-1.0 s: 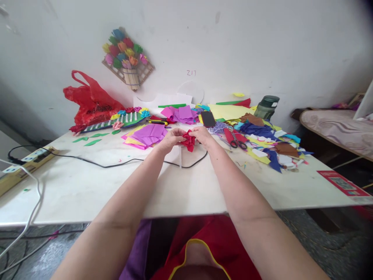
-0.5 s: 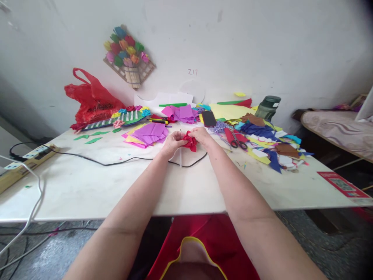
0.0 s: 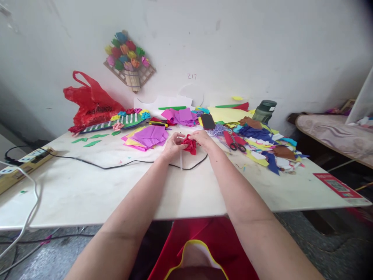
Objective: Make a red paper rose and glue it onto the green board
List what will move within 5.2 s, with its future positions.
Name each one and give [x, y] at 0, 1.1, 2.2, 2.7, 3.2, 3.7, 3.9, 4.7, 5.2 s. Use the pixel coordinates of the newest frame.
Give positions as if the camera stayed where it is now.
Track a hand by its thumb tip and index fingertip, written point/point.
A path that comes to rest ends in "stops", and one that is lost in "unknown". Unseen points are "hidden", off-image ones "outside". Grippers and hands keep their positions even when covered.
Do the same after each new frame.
red paper rose: [189, 145] [185, 141] [179, 139] stops
left hand: [189, 146]/[184, 137] [185, 139]/[180, 137] [181, 139]/[176, 135] stops
right hand: [189, 139]/[190, 138] [190, 130]/[189, 130] [186, 138]/[181, 139] [182, 139]/[181, 141] [180, 138]/[180, 141] [182, 137]/[180, 139] [181, 138]/[180, 140] [182, 137]/[181, 138] [184, 136]/[182, 138]

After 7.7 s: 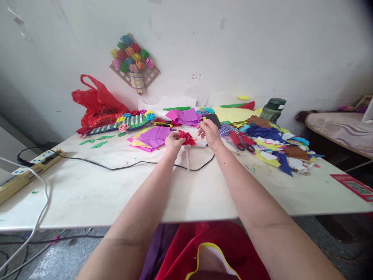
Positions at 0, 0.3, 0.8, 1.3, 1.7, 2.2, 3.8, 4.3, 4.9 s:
red paper rose: [186, 138] [187, 138] [192, 143] [195, 146] [193, 146] [190, 148] [187, 144] stops
left hand: [186, 138]/[181, 134] [188, 138]/[182, 134] [193, 144]/[188, 137] [196, 147]/[192, 140] [189, 135]/[189, 138] [189, 139]/[188, 141] [186, 137]/[184, 142] stops
right hand: [199, 121]/[200, 127] [205, 125]/[204, 126] [194, 131]/[193, 135] [193, 135]/[195, 139] [193, 136]/[193, 137] [191, 138]/[190, 138] [191, 137]/[193, 139] [190, 139]/[189, 139] [207, 132]/[204, 133]

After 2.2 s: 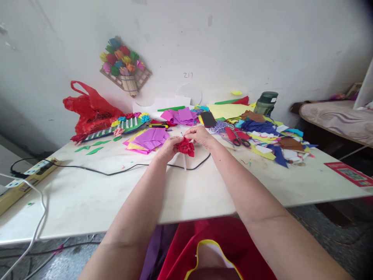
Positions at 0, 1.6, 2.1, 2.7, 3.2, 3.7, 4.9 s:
thin wooden stick: hidden hidden hidden hidden hidden [190, 125] [188, 139]
right hand: [186, 137]/[184, 138] [186, 136]/[188, 138] [185, 138]/[184, 139] [202, 131]/[199, 132] [213, 142]/[212, 137] [197, 129]/[197, 135] [185, 139]/[182, 141]

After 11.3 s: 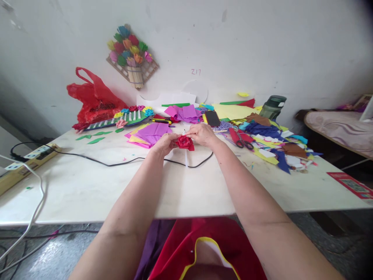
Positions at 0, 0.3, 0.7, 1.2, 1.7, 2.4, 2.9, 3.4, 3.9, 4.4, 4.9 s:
left hand: [181, 136]/[182, 137] [180, 132]/[181, 131] [186, 138]/[182, 129] [188, 140]/[182, 132] [186, 142]/[187, 135] [185, 141]/[188, 137] [185, 142]/[186, 138] [183, 131]/[181, 131] [181, 129]/[181, 131] [184, 139]/[182, 130] [186, 139]/[183, 132]

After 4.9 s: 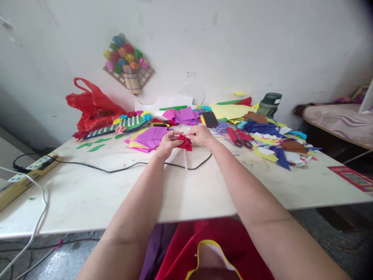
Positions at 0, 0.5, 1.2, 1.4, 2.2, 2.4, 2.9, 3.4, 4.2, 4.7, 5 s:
red paper rose: [185, 143] [185, 142] [183, 141] [180, 140] [174, 138] [177, 139] [179, 141] [176, 139] [174, 138] [175, 140] [176, 141]
white hot glue gun: hidden hidden hidden [188, 141] [188, 141] [188, 141] [188, 141] [188, 141] [186, 141] [198, 126] [192, 128]
thin wooden stick: [186, 135] [186, 134] [186, 133] [191, 130] [188, 129] [189, 129] [187, 134] [204, 131] [221, 145] hidden hidden
left hand: [184, 141]/[181, 134] [185, 141]/[181, 134] [184, 141]/[180, 134] [181, 139]/[176, 133] [175, 138]/[171, 132] [178, 139]/[173, 132] [180, 140]/[175, 134] [177, 138]/[172, 132] [175, 138]/[170, 132] [176, 140]/[173, 134] [177, 142]/[174, 135]
right hand: [186, 136]/[183, 135] [186, 135]/[183, 135] [186, 135]/[182, 133] [189, 131]/[186, 130] [192, 139]/[190, 135] [188, 132]/[188, 129] [186, 135]/[183, 134] [203, 133]/[202, 134] [194, 146]/[191, 138] [199, 134]/[200, 134] [193, 138]/[198, 138]

